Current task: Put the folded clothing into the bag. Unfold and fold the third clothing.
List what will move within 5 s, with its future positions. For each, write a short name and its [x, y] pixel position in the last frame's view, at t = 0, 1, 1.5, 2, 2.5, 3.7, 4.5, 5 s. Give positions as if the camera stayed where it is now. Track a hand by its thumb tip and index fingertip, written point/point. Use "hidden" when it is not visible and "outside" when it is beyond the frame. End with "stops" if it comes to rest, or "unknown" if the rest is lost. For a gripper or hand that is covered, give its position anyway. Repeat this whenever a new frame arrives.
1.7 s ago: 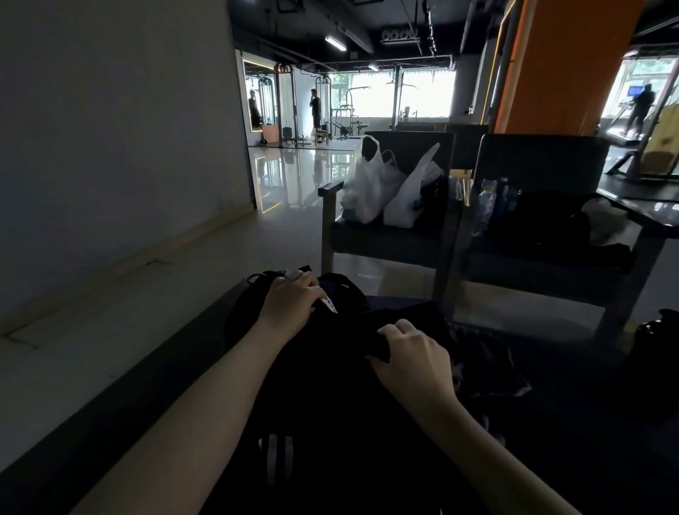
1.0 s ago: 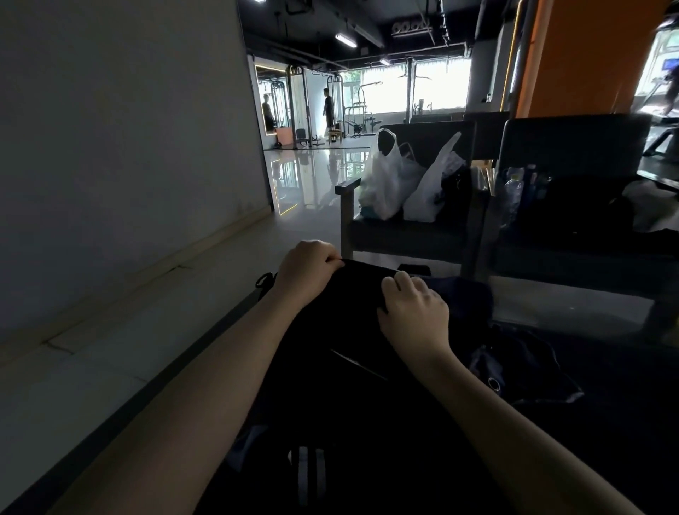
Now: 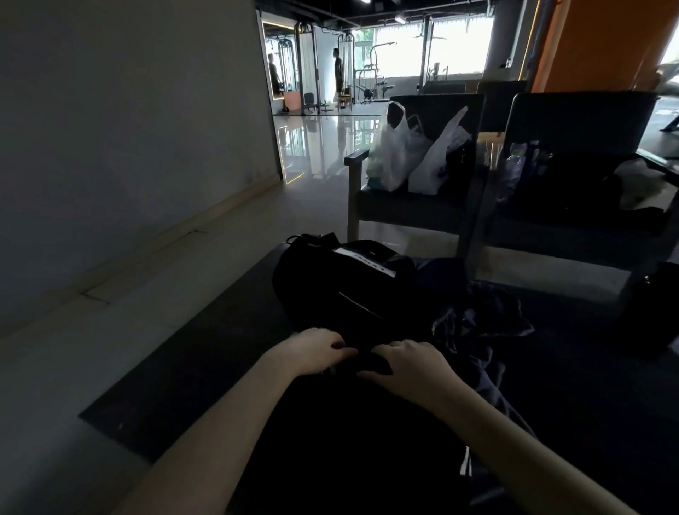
black T-shirt with white sleeve stripes: [355, 425] [475, 496] [505, 508] outside outside outside outside outside
left hand: [352, 351]/[351, 351] [456, 423]/[433, 389] [441, 449]/[432, 421] [509, 457]/[484, 416] [525, 453]/[517, 427] [668, 491]/[637, 475] outside outside
right hand: [358, 369]/[370, 350] [609, 427]/[586, 393] outside outside/[678, 498] [646, 486]/[667, 452] outside outside outside

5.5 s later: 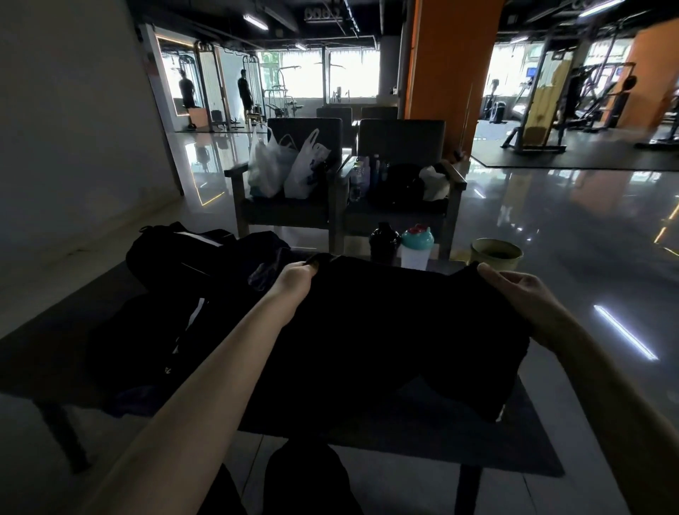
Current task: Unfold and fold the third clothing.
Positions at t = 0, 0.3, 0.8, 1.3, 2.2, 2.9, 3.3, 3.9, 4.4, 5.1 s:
black T-shirt with white sleeve stripes: [387, 334] [416, 369] [453, 418] [431, 400] [385, 340] [380, 346] [379, 350] [382, 357] [388, 368] [393, 377]
left hand: [317, 261]/[331, 271] [371, 267]/[369, 297] [409, 343]/[418, 353] [356, 307]/[347, 314] [336, 283]/[337, 269] [362, 297]/[358, 290] [347, 298]/[345, 288] [351, 323]/[342, 306] [337, 353]/[326, 338] [322, 367]/[318, 369]
right hand: [476, 272]/[465, 283] [524, 310]/[516, 307] [522, 327]/[526, 340] [479, 296]/[479, 304] [442, 284]/[447, 269] [405, 304]/[419, 294] [419, 302]/[429, 298] [418, 333]/[431, 318] [443, 369]/[458, 352] [483, 407]/[487, 407]

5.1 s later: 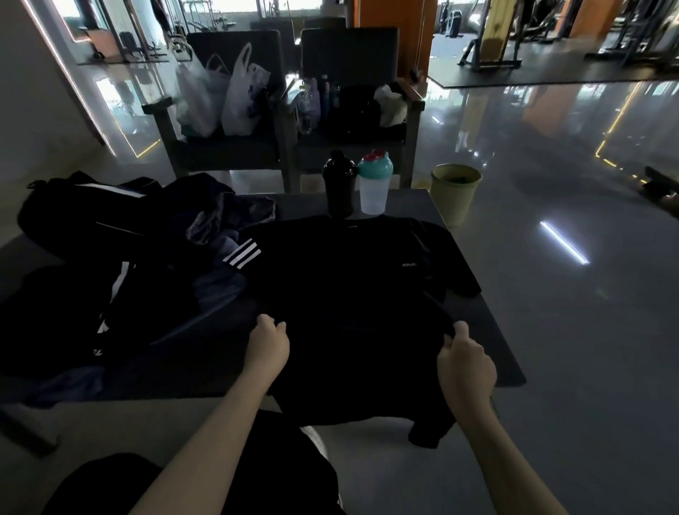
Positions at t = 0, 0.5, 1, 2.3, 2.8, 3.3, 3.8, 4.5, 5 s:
black T-shirt with white sleeve stripes: [359, 319] [355, 313] [356, 312] [336, 356] [340, 389] [342, 371] [339, 360] [345, 314] [349, 307]
left hand: [282, 319]/[278, 321] [298, 310]/[277, 304] [285, 319]/[280, 320] [234, 349]/[235, 369] [209, 443]/[207, 446] [189, 404]/[188, 377] [172, 353]/[191, 351] [216, 280]/[221, 293] [239, 269]/[238, 278]
right hand: [451, 335]/[456, 334] [418, 305]/[438, 298] [449, 324]/[440, 336] [456, 376]/[463, 386] [436, 503]/[438, 469] [509, 411]/[515, 400] [502, 425]/[493, 352] [478, 304]/[486, 326] [463, 285]/[465, 306]

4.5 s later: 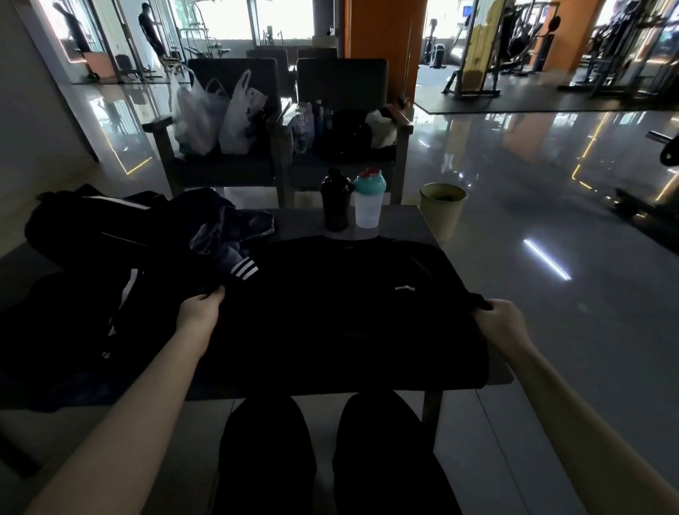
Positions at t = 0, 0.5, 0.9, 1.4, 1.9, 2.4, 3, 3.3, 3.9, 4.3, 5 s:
black T-shirt with white sleeve stripes: [345, 316] [347, 313] [347, 312] [349, 312] [347, 319] [354, 318] [356, 313] [361, 314] [351, 316] [352, 309] [358, 300]
left hand: [223, 285]/[227, 298] [242, 277]/[240, 286] [260, 337]/[246, 334] [231, 339]/[232, 329] [245, 346]/[240, 361] [277, 332]/[276, 309] [364, 319]/[359, 297] [374, 303]/[365, 288] [408, 288]/[404, 272] [405, 262]/[405, 267] [435, 238]/[441, 238]
right hand: [468, 306]/[476, 326] [453, 291]/[456, 311] [453, 349]/[467, 347] [472, 353]/[467, 359] [473, 357]/[472, 359] [472, 349]/[486, 327] [457, 330]/[461, 312] [471, 308]/[469, 309] [469, 282]/[468, 275] [434, 295]/[432, 296] [440, 299]/[439, 294]

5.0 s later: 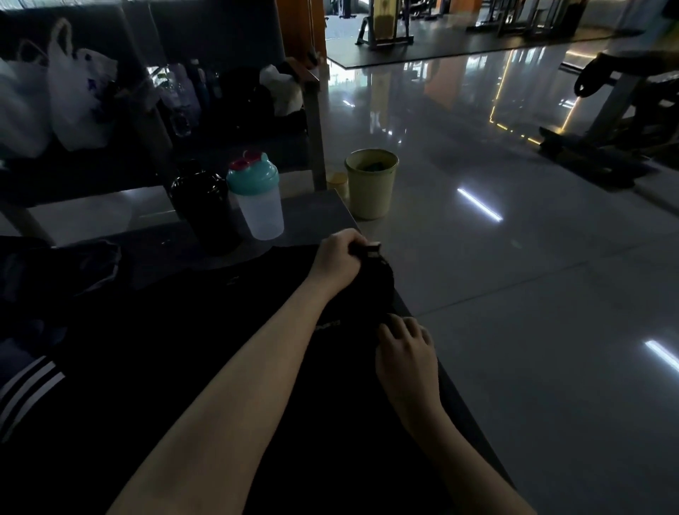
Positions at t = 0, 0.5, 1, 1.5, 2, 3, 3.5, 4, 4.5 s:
black T-shirt with white sleeve stripes: [255, 382] [252, 382] [251, 388] [253, 405] [267, 404] [229, 423] [258, 408] [247, 425] [234, 452]
left hand: [358, 252]/[368, 250] [334, 286]/[309, 264] [328, 281]/[323, 251] [274, 323]/[271, 297] [87, 356]/[77, 348] [61, 319]/[46, 314] [135, 409]/[142, 378] [143, 490]/[145, 434] outside
right hand: [381, 347]/[378, 339] [373, 355]/[377, 342] [365, 339]/[375, 344] [367, 348]/[375, 363] [196, 392]/[219, 347] [198, 390]/[217, 345] [199, 391]/[218, 344] [238, 490]/[251, 431] outside/[352, 474]

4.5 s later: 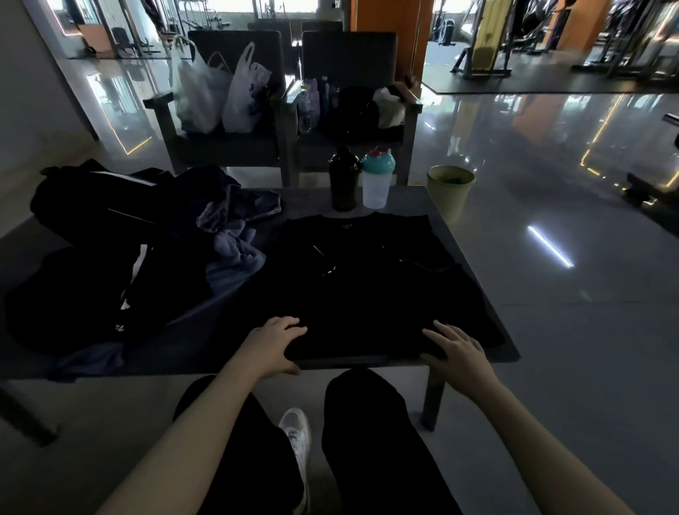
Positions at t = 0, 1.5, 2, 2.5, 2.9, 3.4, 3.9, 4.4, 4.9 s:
black T-shirt with white sleeve stripes: [366, 292] [359, 278] [354, 261] [348, 257] [356, 263] [360, 275] [359, 285] [367, 291] [372, 289]
left hand: [301, 370]/[307, 323] [244, 264]/[243, 262] [246, 222]/[242, 224] [255, 213]/[254, 218] [318, 233]/[313, 220] [329, 258]/[318, 244] [279, 286]/[257, 280] [276, 288]/[258, 300] [287, 263]/[276, 259]
right hand: [421, 353]/[424, 326] [501, 267]/[493, 259] [474, 230]/[472, 226] [441, 212]/[444, 208] [382, 236]/[389, 223] [385, 256]/[399, 241] [383, 291]/[399, 272] [383, 298]/[402, 278] [383, 298]/[402, 278]

